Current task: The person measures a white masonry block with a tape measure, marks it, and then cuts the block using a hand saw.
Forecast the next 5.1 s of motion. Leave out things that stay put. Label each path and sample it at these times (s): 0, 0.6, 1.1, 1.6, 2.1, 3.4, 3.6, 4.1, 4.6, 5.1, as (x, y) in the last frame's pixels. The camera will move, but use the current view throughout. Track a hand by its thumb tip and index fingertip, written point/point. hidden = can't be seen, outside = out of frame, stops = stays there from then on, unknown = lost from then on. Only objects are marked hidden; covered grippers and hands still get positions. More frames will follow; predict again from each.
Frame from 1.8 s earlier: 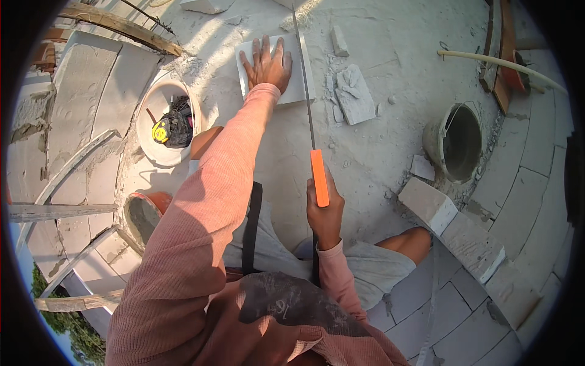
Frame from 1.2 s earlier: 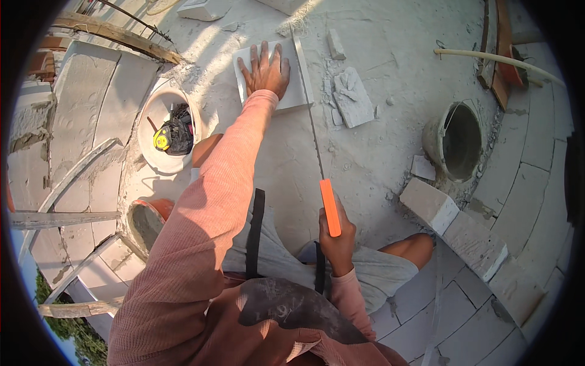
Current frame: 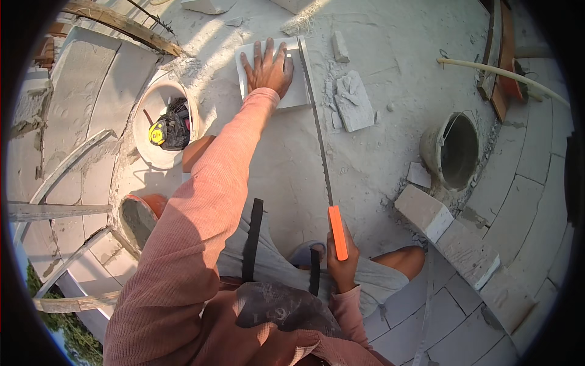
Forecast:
hand saw with orange handle: (323, 154) (313, 98) (312, 106) (315, 130) (315, 130) (315, 127) (317, 141) (317, 125) (314, 105) (314, 112)
right hand: (328, 215)/(337, 195) (324, 184)/(329, 167) (317, 187)/(325, 167) (320, 205)/(331, 185) (319, 206)/(329, 184) (319, 208)/(330, 187) (325, 220)/(333, 202) (323, 202)/(329, 184) (323, 193)/(330, 175) (323, 195)/(328, 178)

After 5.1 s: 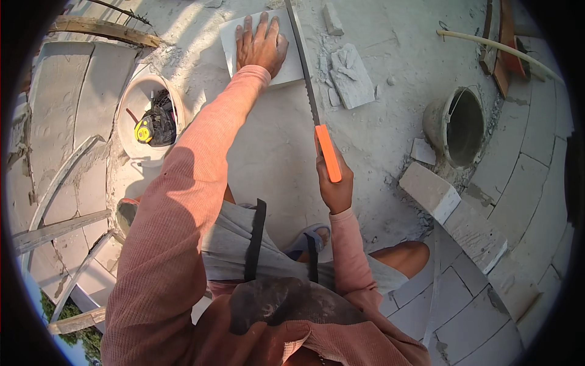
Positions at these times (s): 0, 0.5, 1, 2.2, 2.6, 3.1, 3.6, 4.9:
hand saw with orange handle: (309, 90) (315, 111) (319, 137) (308, 90) (308, 85) (308, 94) (312, 113) (311, 89)
right hand: (324, 179)/(329, 160) (328, 197)/(330, 179) (328, 203)/(334, 182) (319, 177)/(327, 156) (320, 172)/(327, 152) (319, 180)/(327, 158) (322, 191)/(330, 171) (323, 182)/(325, 165)

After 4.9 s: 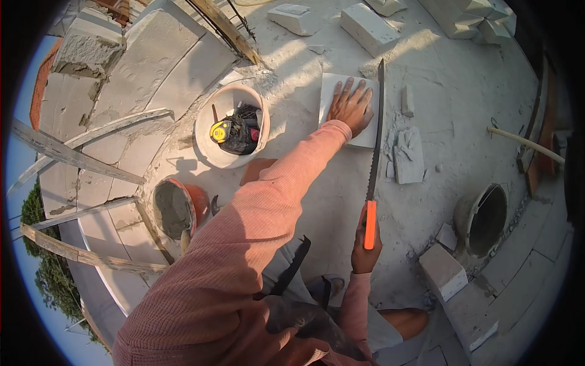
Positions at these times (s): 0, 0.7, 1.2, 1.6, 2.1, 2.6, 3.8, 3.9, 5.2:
hand saw with orange handle: (376, 157) (370, 177) (372, 158) (368, 181) (373, 159) (464, 204) (393, 191) (392, 191) (364, 193)
white masonry block: (351, 111) (350, 111) (351, 111) (351, 109) (351, 109) (347, 108) (353, 97) (351, 97) (347, 93)
left hand: (367, 107)/(368, 90) (365, 106)/(367, 88) (365, 107)/(368, 90) (365, 107)/(368, 89) (367, 106)/(368, 88) (370, 82)/(351, 72) (346, 117)/(367, 67) (345, 115)/(365, 66) (370, 78)/(353, 66)
right hand: (359, 238)/(366, 224) (355, 244)/(368, 229) (357, 237)/(371, 221) (354, 247)/(366, 232) (359, 234)/(371, 220) (394, 300)/(405, 293) (365, 272)/(381, 260) (363, 271)/(379, 259) (334, 262)/(357, 247)

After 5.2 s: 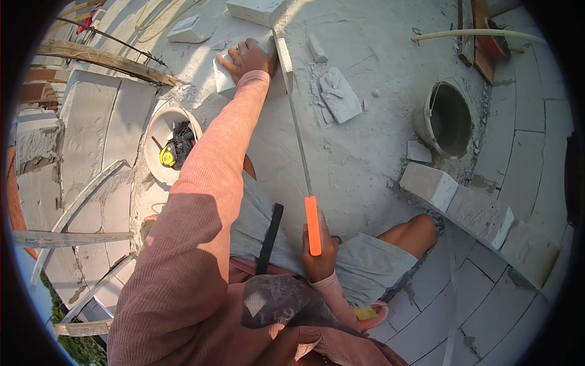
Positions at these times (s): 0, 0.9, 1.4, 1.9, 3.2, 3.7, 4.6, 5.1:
hand saw with orange handle: (300, 145) (302, 150) (302, 158) (304, 150) (303, 144) (308, 150) (306, 144) (307, 142)
right hand: (306, 219)/(317, 195) (310, 218)/(322, 191) (309, 227)/(318, 201) (311, 222)/(322, 197) (311, 216)/(321, 190) (315, 218)/(324, 195) (314, 213)/(325, 187) (318, 211)/(327, 186)

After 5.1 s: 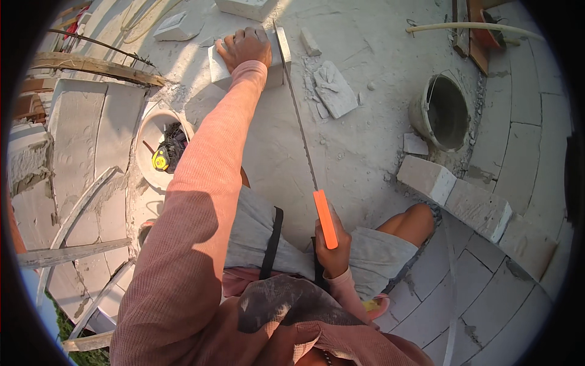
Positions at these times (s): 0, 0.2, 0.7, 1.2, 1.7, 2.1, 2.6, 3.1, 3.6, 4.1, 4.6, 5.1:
hand saw with orange handle: (304, 140) (287, 79) (288, 75) (290, 78) (292, 88) (291, 79) (292, 83) (293, 97) (300, 120) (304, 134) (306, 137) (305, 132)
right hand: (318, 211)/(327, 185) (301, 157)/(309, 132) (296, 151)/(305, 124) (301, 152)/(309, 126) (303, 160)/(312, 133) (302, 150)/(310, 122) (302, 153)/(311, 127) (305, 173)/(314, 146) (308, 192)/(318, 165) (315, 201)/(323, 175) (316, 204)/(323, 177) (315, 199)/(323, 173)

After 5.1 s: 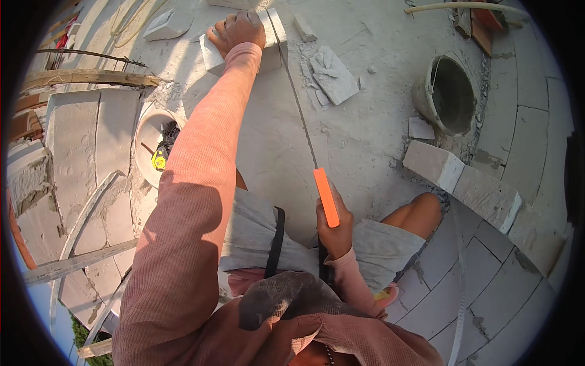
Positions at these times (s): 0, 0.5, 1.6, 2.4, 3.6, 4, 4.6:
hand saw with orange handle: (303, 122) (301, 110) (285, 61) (289, 71) (300, 128) (304, 137) (292, 92)
white masonry block: (245, 43) (245, 42) (245, 38) (248, 38) (251, 59) stops
left hand: (249, 18)/(243, 19) (251, 15)/(243, 17) (252, 10)/(245, 13) (256, 10)/(241, 16) (252, 70)/(255, 22) (278, 30)/(251, 26) (280, 30)/(253, 27)
right hand: (317, 190)/(324, 163) (316, 185)/(321, 157) (299, 131)/(304, 106) (306, 133)/(307, 111) (312, 196)/(323, 170) (317, 205)/(327, 173) (308, 165)/(315, 131)

